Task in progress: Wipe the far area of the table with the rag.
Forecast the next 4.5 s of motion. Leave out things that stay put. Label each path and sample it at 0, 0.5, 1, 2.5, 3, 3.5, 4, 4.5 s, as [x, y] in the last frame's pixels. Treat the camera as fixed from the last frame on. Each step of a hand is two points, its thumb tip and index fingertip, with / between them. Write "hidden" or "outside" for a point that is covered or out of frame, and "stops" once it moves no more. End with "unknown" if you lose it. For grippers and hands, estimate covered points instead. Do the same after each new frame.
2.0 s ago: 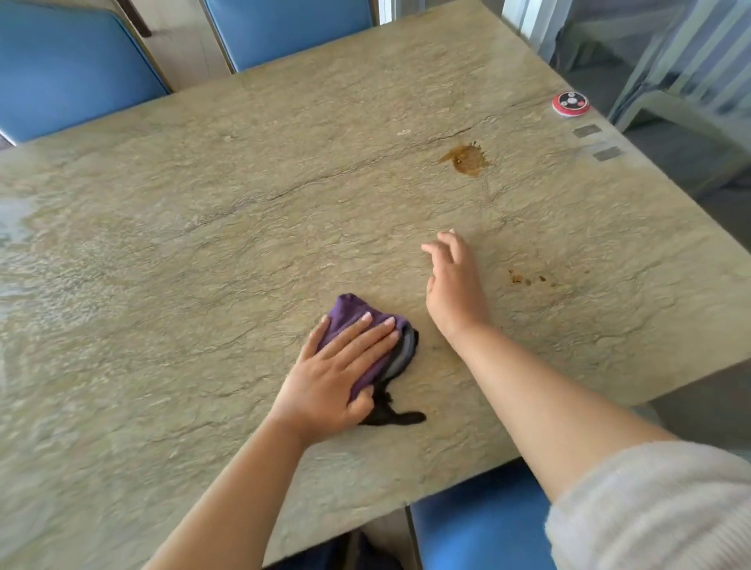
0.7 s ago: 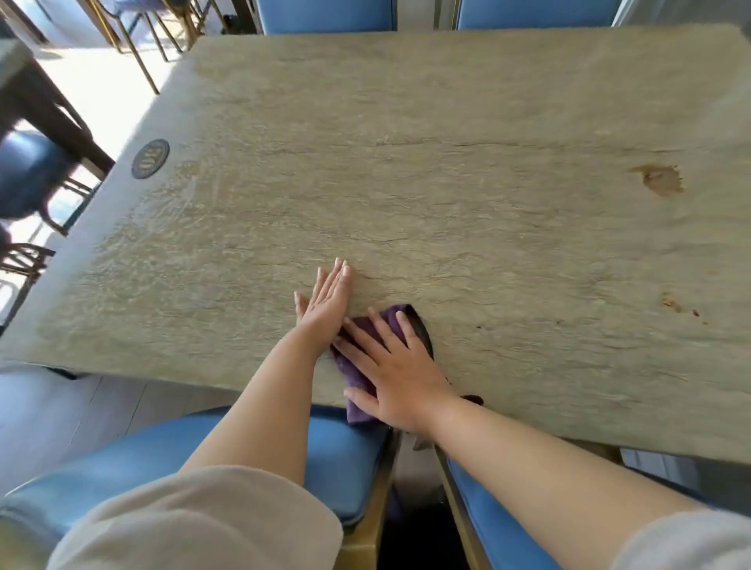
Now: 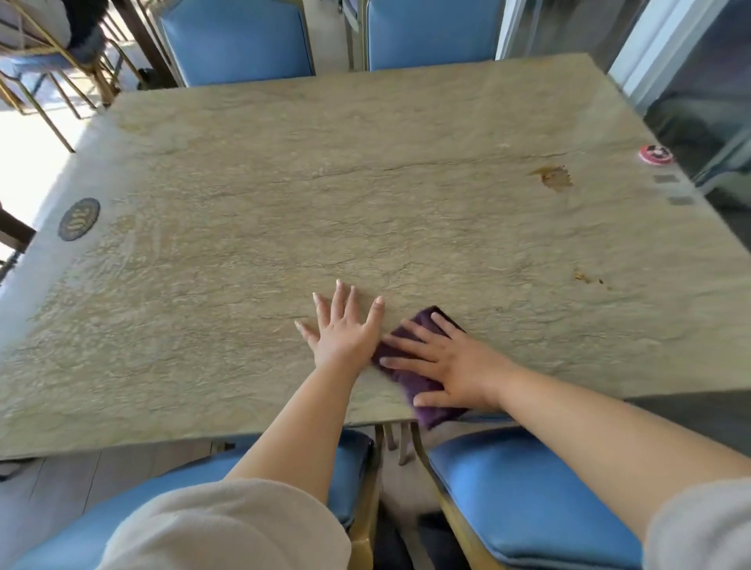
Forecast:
purple rag with black trim: [427, 362] [524, 356] [520, 218] [494, 184] [578, 218] [593, 181] [591, 164] [661, 230]
left hand: [382, 298]/[356, 285] [460, 270]/[442, 257] [466, 277]/[447, 249] [520, 188]/[501, 164] [588, 236]/[600, 212] [608, 193]/[621, 169] [617, 172]/[608, 150] [668, 246]/[684, 223]
right hand: [412, 397]/[384, 353] [517, 388]/[482, 345] [495, 221]/[496, 196] [624, 218]/[627, 203] [625, 220]/[624, 205] [653, 227]/[653, 207] [699, 244]/[693, 236] [739, 275]/outside

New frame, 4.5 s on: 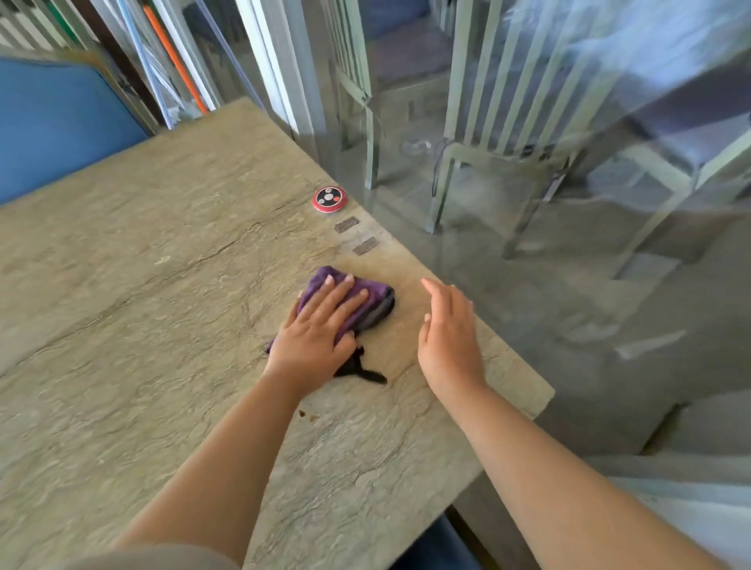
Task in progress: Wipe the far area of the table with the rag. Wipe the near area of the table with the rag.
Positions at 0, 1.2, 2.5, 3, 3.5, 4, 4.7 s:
purple rag with black trim: [339, 311] [450, 404] [292, 401] [283, 342] [208, 343] [145, 449] outside
left hand: [350, 331]/[363, 287] [478, 436]/[493, 383] [215, 501]/[187, 449] [153, 522]/[153, 463] [130, 548]/[96, 504] outside/[30, 566] outside
right hand: [433, 322]/[427, 281] [530, 403]/[518, 349] [260, 448]/[272, 393] [277, 368]/[263, 331] [209, 363]/[188, 333] [164, 455]/[111, 456] outside

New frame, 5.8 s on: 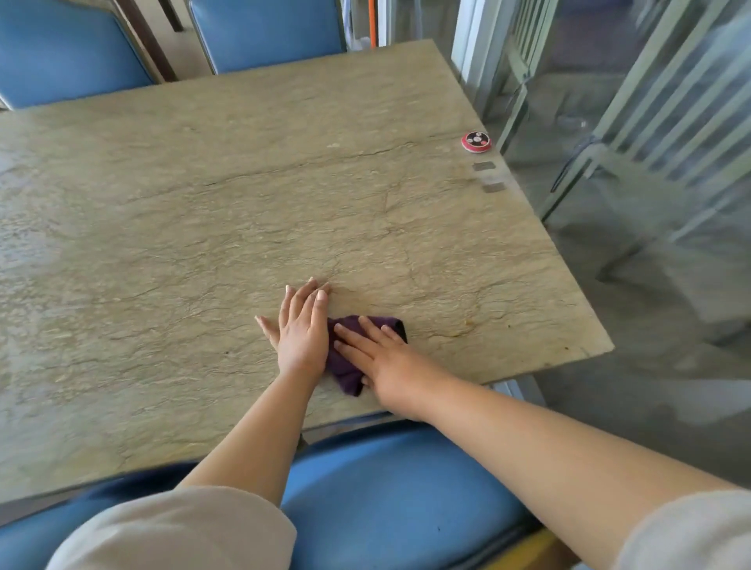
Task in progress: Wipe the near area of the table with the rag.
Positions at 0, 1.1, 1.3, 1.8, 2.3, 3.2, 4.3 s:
purple rag with black trim: [361, 349] [417, 319] [448, 306] [522, 342] [496, 314] [567, 319] [548, 308]
left hand: [316, 294]/[330, 285] [386, 283]/[394, 265] [427, 300]/[421, 264] [477, 305]/[476, 280] [470, 306]/[466, 270] [588, 346]/[601, 301] [560, 322]/[577, 289]
right hand: [362, 366]/[335, 329] [414, 336]/[386, 296] [445, 320]/[428, 278] [512, 362]/[507, 308] [481, 329]/[473, 288] [631, 355]/[614, 329] [619, 366]/[618, 335]

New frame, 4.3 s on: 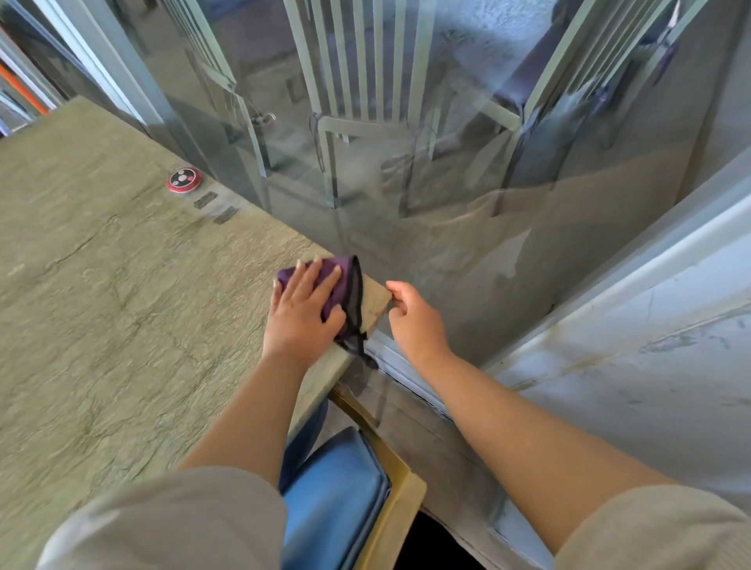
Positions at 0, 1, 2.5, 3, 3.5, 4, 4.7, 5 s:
purple rag with black trim: [325, 297] [178, 487] outside outside outside outside outside outside
left hand: [339, 304]/[337, 266] [69, 497]/[64, 470] outside outside outside outside unknown
right hand: [399, 308]/[387, 282] [170, 530]/[122, 473] outside outside outside outside unknown

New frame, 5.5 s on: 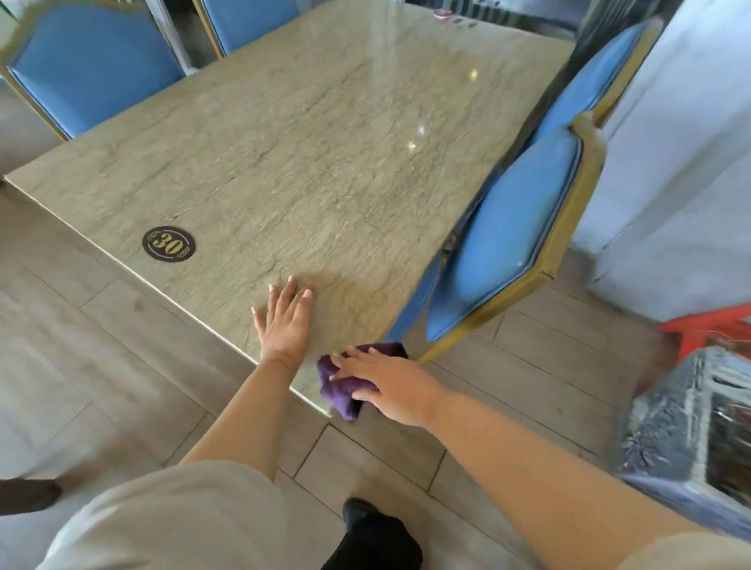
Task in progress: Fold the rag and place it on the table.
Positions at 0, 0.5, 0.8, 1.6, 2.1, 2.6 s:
purple rag with black trim: [356, 376] [340, 371] [264, 325] [177, 216] [122, 179] [63, 166]
left hand: [305, 296]/[312, 284] [303, 316]/[339, 341] [258, 288]/[253, 288] [155, 188]/[146, 167] [110, 166]/[122, 147] [54, 161]/[69, 134]
right hand: [353, 387]/[329, 368] [359, 337]/[333, 334] [264, 282]/[247, 293] [211, 191]/[222, 200] [144, 179]/[144, 164] [64, 175]/[89, 149]

